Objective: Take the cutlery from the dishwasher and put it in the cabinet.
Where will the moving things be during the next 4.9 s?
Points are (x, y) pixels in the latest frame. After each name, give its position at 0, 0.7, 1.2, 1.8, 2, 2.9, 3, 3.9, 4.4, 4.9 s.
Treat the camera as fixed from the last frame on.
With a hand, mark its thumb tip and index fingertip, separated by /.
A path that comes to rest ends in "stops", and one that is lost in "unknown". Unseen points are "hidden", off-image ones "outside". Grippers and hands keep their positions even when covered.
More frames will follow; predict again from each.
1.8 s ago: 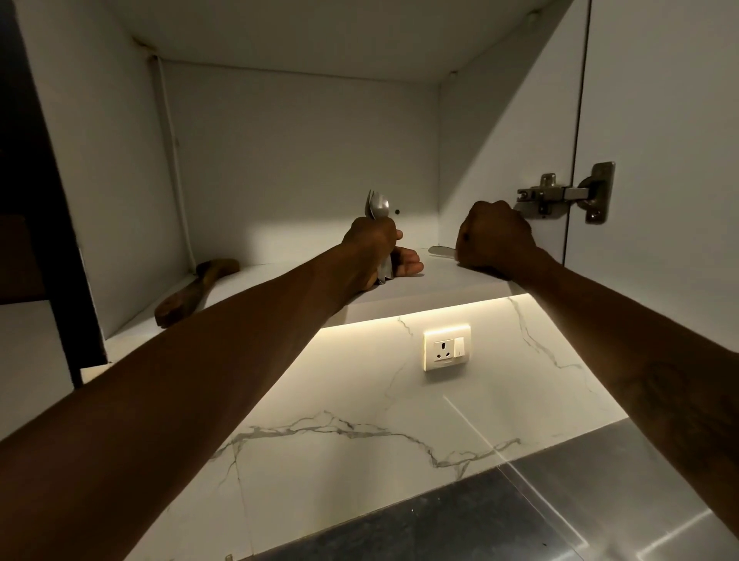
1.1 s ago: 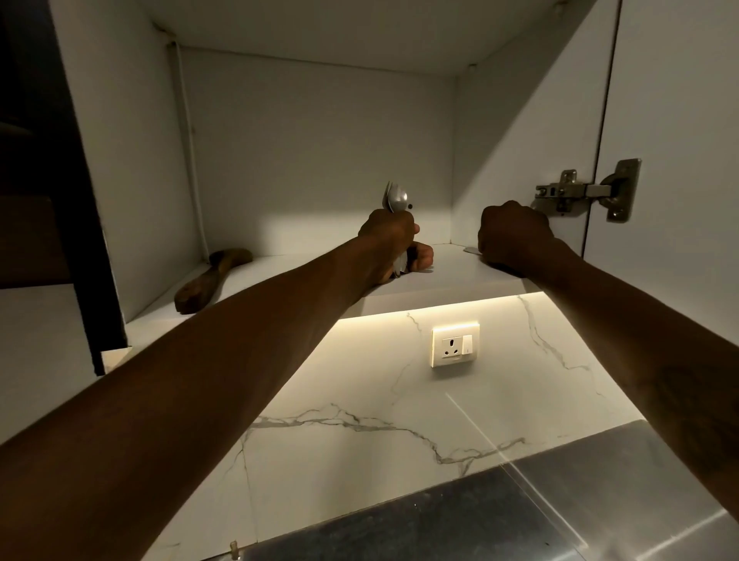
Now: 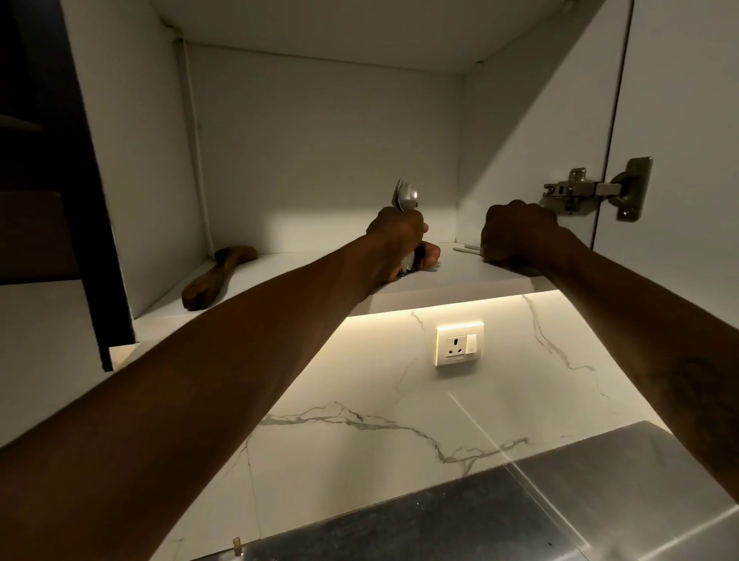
steel table knife: (473, 252) (477, 250) (469, 253) (504, 260) (506, 259) (499, 260) (496, 261) (508, 269) (517, 273) (520, 238)
steel spoon: (409, 215) (409, 215) (409, 214) (435, 213) (433, 215) (426, 214) (430, 215) (465, 222) (465, 223) (412, 167)
bunch of steel forks: (401, 217) (401, 218) (401, 218) (429, 217) (428, 218) (421, 216) (425, 218) (456, 226) (457, 227) (406, 168)
left hand: (410, 229)/(418, 229) (409, 229)/(419, 230) (410, 229)/(419, 230) (443, 222)/(443, 224) (448, 216)/(440, 217) (443, 215)/(444, 230) (446, 219)/(445, 233) (462, 227)/(470, 237) (464, 230)/(470, 237) (421, 183)/(426, 182)
right hand: (485, 254)/(496, 240) (493, 247)/(501, 234) (483, 255)/(489, 244) (494, 241)/(500, 241) (494, 247)/(506, 252) (482, 255)/(503, 251) (478, 256)/(497, 250) (470, 260)/(493, 258) (519, 304)/(496, 278) (530, 245)/(513, 244)

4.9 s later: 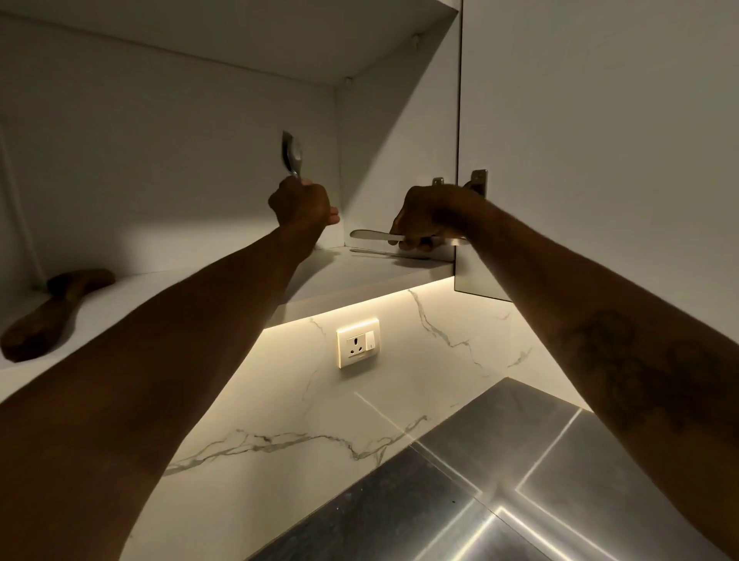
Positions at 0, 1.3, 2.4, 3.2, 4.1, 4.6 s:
steel table knife: (402, 238) (364, 251) (369, 251) hidden hidden hidden
steel spoon: (296, 174) (287, 193) (294, 204) (338, 194) (369, 219) (364, 244)
bunch of steel forks: (290, 175) (309, 191) (314, 204) (322, 206) (290, 223) (281, 219)
left hand: (307, 189)/(311, 189) (318, 210)/(322, 211) (319, 218)/(326, 225) (332, 207)/(354, 211) (301, 223)/(320, 239) (291, 224)/(305, 232)
right hand: (410, 244)/(396, 244) (378, 241)/(382, 233) (386, 234)/(384, 229) (356, 206)/(334, 204) (363, 213)/(354, 213) (358, 245)/(372, 247)

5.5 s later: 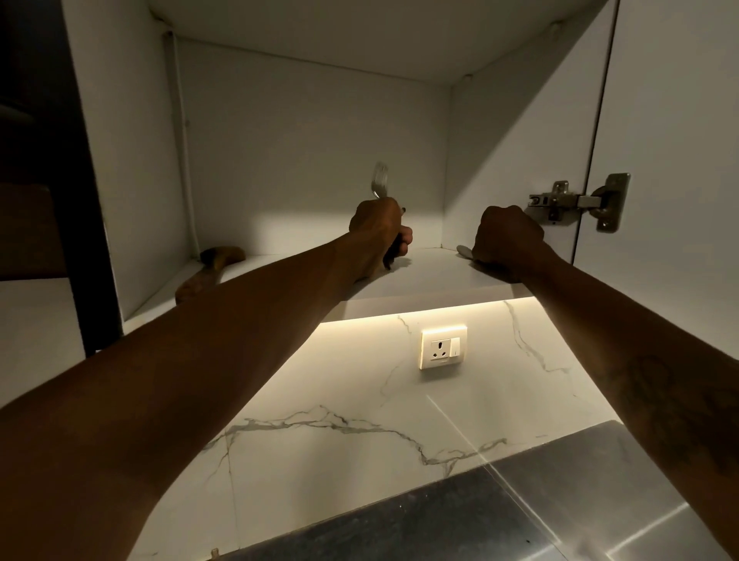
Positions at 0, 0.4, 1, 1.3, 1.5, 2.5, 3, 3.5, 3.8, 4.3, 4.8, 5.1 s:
steel spoon: (473, 256) (476, 258) (488, 259) (506, 260) stops
bunch of steel forks: (382, 208) (390, 215) (398, 213) (416, 216) (430, 207) (430, 199) (434, 206) (427, 207) (436, 207) (446, 220) (455, 237) (469, 258)
left hand: (390, 219)/(403, 221) (391, 215)/(405, 219) (403, 218)/(411, 219) (421, 218)/(421, 224) (436, 209)/(437, 217) (435, 190)/(424, 187) (428, 198)/(431, 203) (431, 203)/(428, 202) (437, 198)/(431, 202) (439, 207)/(434, 213) (439, 222)/(433, 232) (433, 236)/(424, 242)
right hand: (473, 247)/(494, 243) (474, 244)/(498, 249) (479, 247)/(500, 247) (477, 229)/(484, 237) (452, 198)/(454, 209) (436, 187)/(435, 190) (440, 201)/(435, 203) (439, 217)/(421, 204) (441, 222)/(431, 208) (448, 228)/(454, 221) (447, 245)/(464, 228) (467, 262)/(481, 245)

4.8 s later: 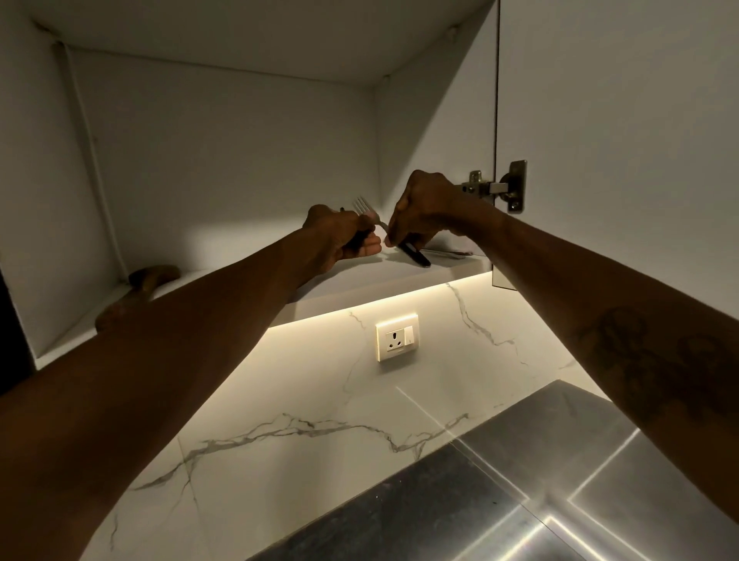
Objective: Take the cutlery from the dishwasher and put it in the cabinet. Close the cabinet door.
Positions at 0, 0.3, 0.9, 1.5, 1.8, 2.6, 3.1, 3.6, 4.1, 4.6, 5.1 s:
bunch of steel forks: (389, 230) (405, 249) (405, 252) (406, 253) (406, 252) (404, 254) (412, 251) stops
left hand: (373, 218)/(369, 227) (370, 232)/(362, 238) (375, 251)/(367, 251) (371, 254)/(366, 255) (372, 253)/(364, 253) (370, 254)/(361, 255) (375, 244)/(367, 244) (432, 275)/(400, 264) outside unknown
right hand: (382, 239)/(397, 221) (403, 252)/(415, 236) (401, 256)/(418, 233) (406, 248)/(425, 230) (402, 254)/(422, 234) (405, 251)/(427, 228) (424, 222)/(429, 229) (502, 242)/(496, 242) unknown

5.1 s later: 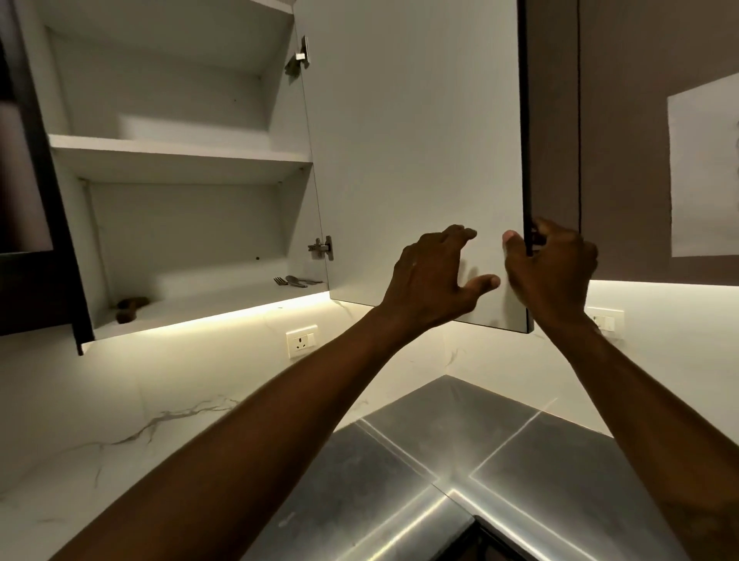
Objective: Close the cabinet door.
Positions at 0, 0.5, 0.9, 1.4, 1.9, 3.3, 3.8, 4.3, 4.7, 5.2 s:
tall brown cabinet door with white inside and black edge: (413, 150) (369, 168) (286, 179) (257, 179) (249, 190) (257, 230) (234, 261) (234, 261) (234, 261) hidden
left hand: (499, 277)/(472, 229) (393, 292)/(371, 249) (229, 309)/(220, 294) (96, 349)/(92, 330) (69, 356)/(68, 336) (65, 334)/(66, 334) (162, 356)/(159, 328) (373, 389)/(365, 351) (524, 454)/(515, 406) outside/(596, 537)
right hand: (515, 228)/(526, 232) (392, 238)/(407, 242) (219, 258)/(255, 212) (85, 279)/(114, 237) (52, 285)/(73, 246) (53, 282)/(71, 248) (168, 328)/(172, 310) (390, 373)/(395, 352) (535, 426)/(538, 400) (647, 558)/(653, 540)

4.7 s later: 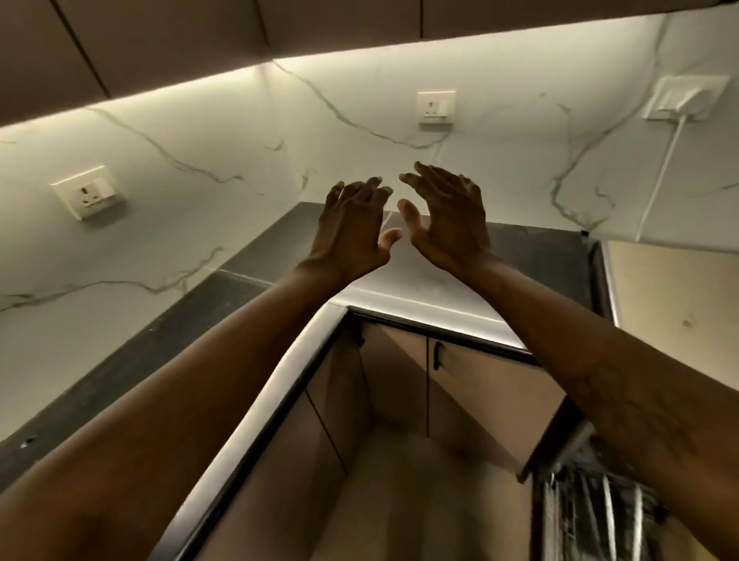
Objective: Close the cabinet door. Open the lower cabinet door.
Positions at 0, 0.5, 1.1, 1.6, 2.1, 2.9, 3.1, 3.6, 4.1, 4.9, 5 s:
brown cabinet door with black handle: (485, 405) (485, 405) (485, 405) (497, 395) (490, 404) (507, 419) (510, 421) (533, 455) (559, 475) (581, 480) (586, 483)
left hand: (393, 231)/(380, 188) (454, 303)/(446, 283) (444, 353)/(442, 356) (435, 354)/(433, 356) (439, 378)/(438, 384) (446, 397)/(447, 411) (452, 413)/(445, 427) (511, 481)/(496, 482) (576, 520)/(558, 529) (621, 536)/(611, 554) (633, 550)/outside
right hand: (401, 201)/(402, 176) (480, 282)/(483, 270) (455, 353)/(458, 355) (444, 348)/(442, 350) (443, 374)/(441, 385) (455, 392)/(458, 408) (459, 402)/(466, 417) (510, 465)/(524, 486) (567, 503)/(583, 513) (610, 515)/(621, 517) (624, 530)/(626, 536)

